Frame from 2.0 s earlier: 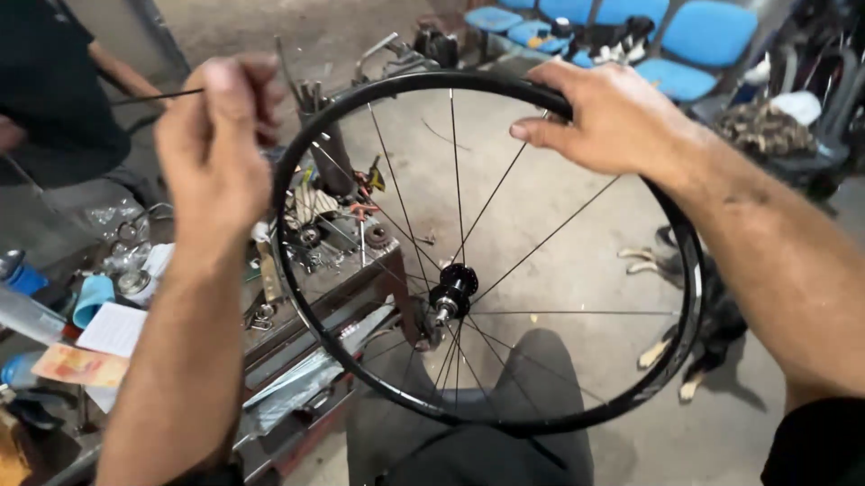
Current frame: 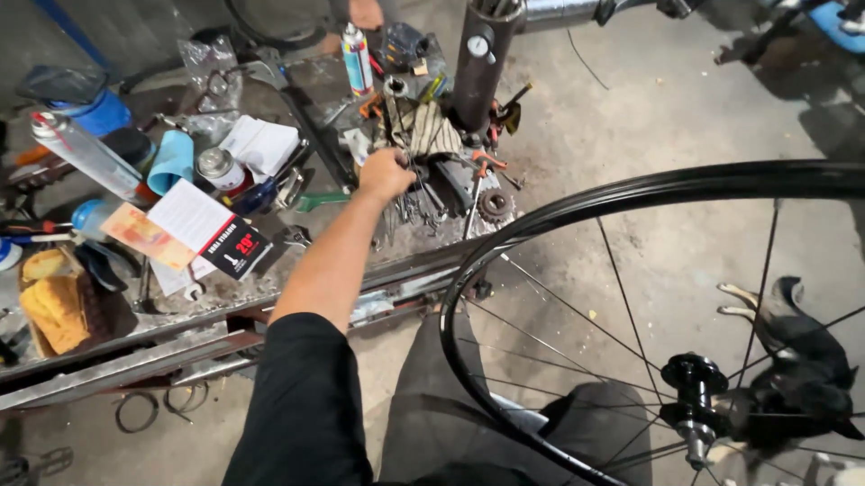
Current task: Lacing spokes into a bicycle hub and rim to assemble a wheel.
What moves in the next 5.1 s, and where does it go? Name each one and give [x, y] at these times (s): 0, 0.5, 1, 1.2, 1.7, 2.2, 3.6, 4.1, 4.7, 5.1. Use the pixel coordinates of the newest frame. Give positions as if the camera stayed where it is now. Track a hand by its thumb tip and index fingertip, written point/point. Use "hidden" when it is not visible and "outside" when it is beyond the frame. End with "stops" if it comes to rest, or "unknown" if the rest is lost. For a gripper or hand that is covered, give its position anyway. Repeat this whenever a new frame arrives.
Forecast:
black bicycle wheel: hidden [692, 323] [728, 384] [779, 415] [732, 375] [746, 401] [736, 432] [724, 422] [759, 463] [732, 432]
loose black spoke: hidden hidden hidden hidden [781, 15] hidden outside outside outside hidden
left hand: [411, 176]/[407, 167] [342, 136]/[346, 128] [826, 109]/[759, 118] outside/[847, 170] outside/[764, 135] outside/[744, 146] outside [838, 297]/outside outside unknown

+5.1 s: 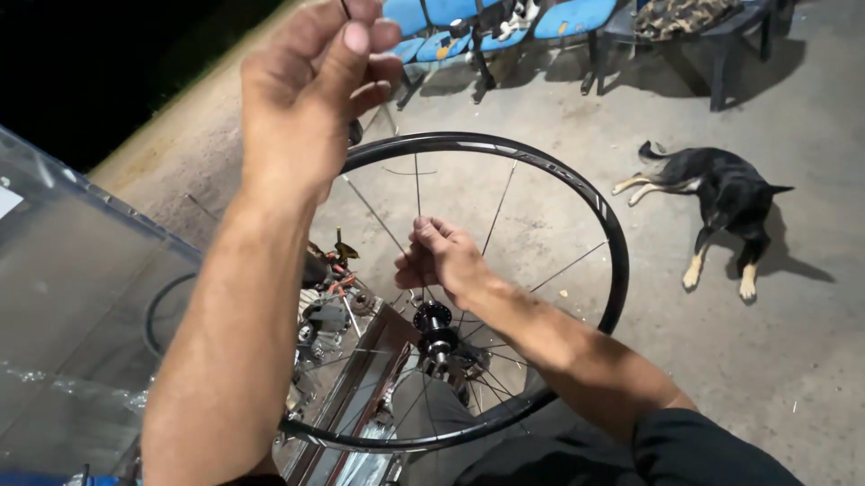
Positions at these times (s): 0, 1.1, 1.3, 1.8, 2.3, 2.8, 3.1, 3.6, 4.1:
black bicycle wheel: [432, 300] [445, 306] [449, 306] [449, 302] [420, 311] [381, 339] [343, 368] [320, 385] [318, 385]
loose black spoke: [346, 11] [422, 80] [437, 81] [435, 68] [405, 75] [376, 83] [233, 68] [210, 107] [199, 112]
left hand: [360, 31]/[373, 14] [422, 35]/[436, 41] [438, 33]/[443, 35] [440, 79]/[443, 84] [434, 100]/[443, 99] [388, 125]/[372, 104] [303, 267]/[265, 246] [281, 263]/[279, 243] [299, 273]/[290, 239]
right hand: [422, 222]/[411, 236] [422, 233]/[414, 257] [419, 240]/[411, 260] [423, 243]/[413, 258] [452, 218]/[448, 188] [394, 55]/[381, 54] [249, 112]/[244, 109] [208, 123]/[201, 122] [200, 135]/[201, 137]

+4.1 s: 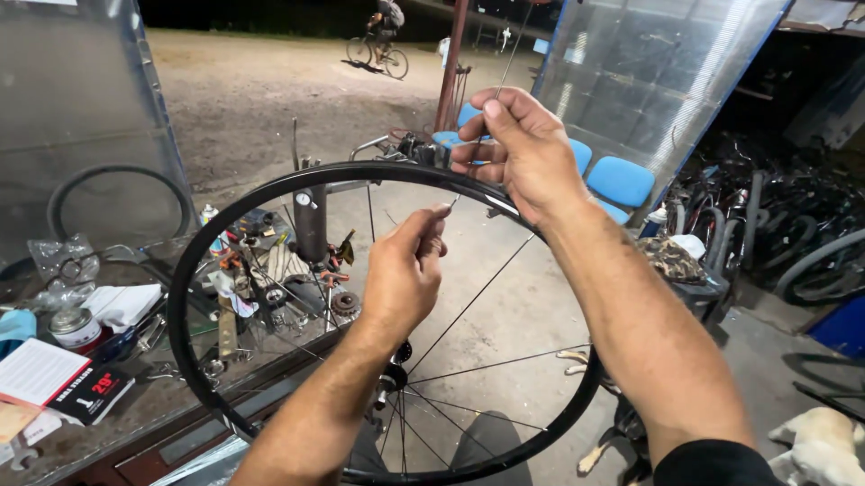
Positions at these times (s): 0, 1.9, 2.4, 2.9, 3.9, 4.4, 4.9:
black bicycle wheel: [389, 337] hidden [537, 338] [632, 334] outside outside outside
loose black spoke: [499, 92] hidden hidden hidden outside outside hidden

